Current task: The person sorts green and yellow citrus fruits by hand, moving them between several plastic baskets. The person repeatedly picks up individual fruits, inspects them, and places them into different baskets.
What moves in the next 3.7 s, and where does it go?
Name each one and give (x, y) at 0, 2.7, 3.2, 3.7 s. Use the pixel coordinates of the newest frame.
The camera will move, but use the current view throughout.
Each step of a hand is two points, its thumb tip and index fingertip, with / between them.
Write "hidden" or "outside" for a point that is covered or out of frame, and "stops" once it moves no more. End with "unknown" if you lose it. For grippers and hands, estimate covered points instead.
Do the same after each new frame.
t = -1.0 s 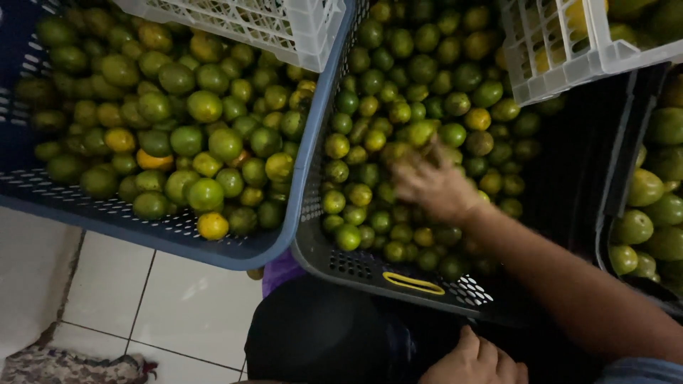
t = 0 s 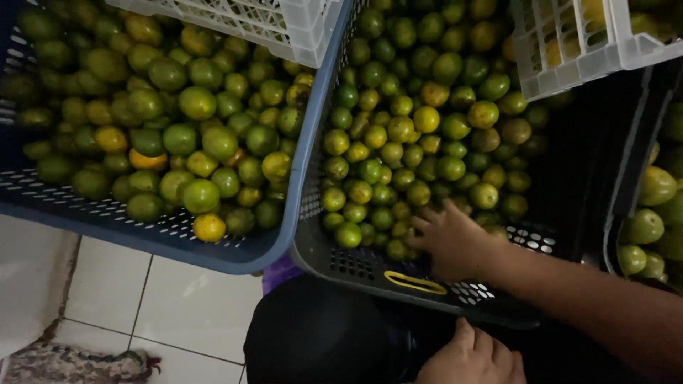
yellow citrus fruit: hidden (511, 64) (511, 64) (462, 108)
right hand: (433, 267)/(407, 238) (491, 50)/outside (517, 41)/outside (468, 152)/(457, 118)

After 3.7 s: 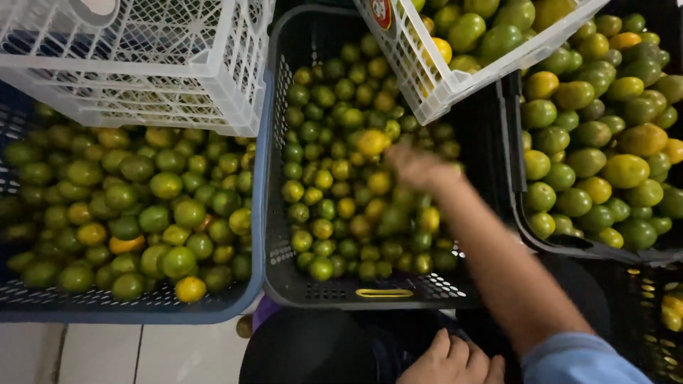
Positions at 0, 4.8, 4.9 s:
yellow citrus fruit: (371, 142) (314, 207) (314, 207)
right hand: (402, 174)/(387, 151) (436, 176)/(427, 161) (424, 183)/(408, 165)

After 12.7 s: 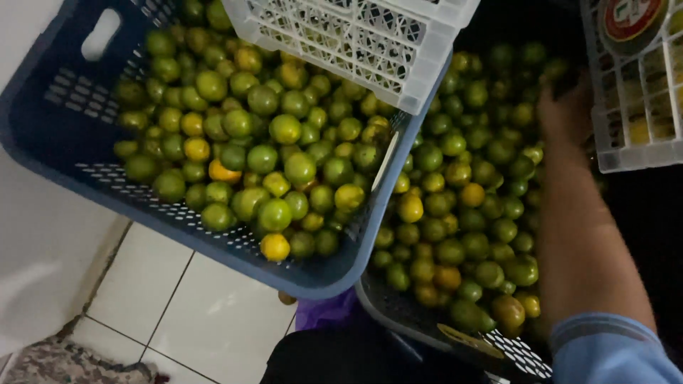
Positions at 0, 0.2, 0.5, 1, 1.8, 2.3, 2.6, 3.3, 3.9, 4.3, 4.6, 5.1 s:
round green citrus fruit: hidden hidden hidden hidden hidden hidden hidden hidden hidden (680, 233) (597, 203) (672, 256)
right hand: (546, 76)/(586, 68) (554, 87)/(579, 80) (537, 109)/(546, 92) (498, 184)/(493, 139) (578, 217)/(584, 203) (540, 144)/(551, 110) (540, 168)/(542, 142) outside outside outside (529, 240)/(534, 207) (667, 221)/(626, 224)

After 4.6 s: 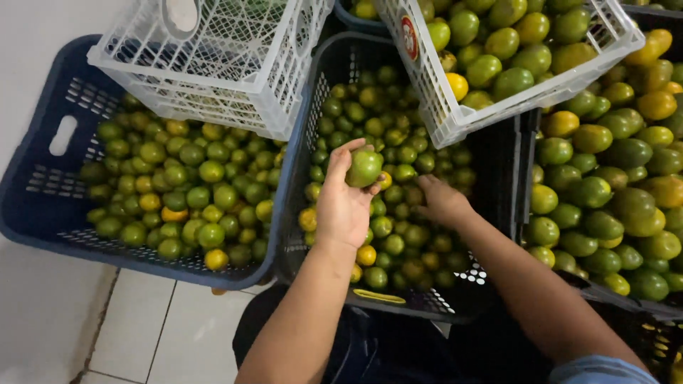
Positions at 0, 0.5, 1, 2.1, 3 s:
round green citrus fruit: (363, 167) (431, 189) (667, 257) hidden hidden
left hand: (349, 152)/(362, 147) (438, 195)/(448, 164) (464, 207)/(478, 183) (287, 137)/(301, 120) (296, 151)/(313, 135)
right hand: (416, 208)/(417, 183) (449, 169)/(430, 178) (635, 269)/outside (420, 140)/(435, 119) (409, 109)/(433, 84)

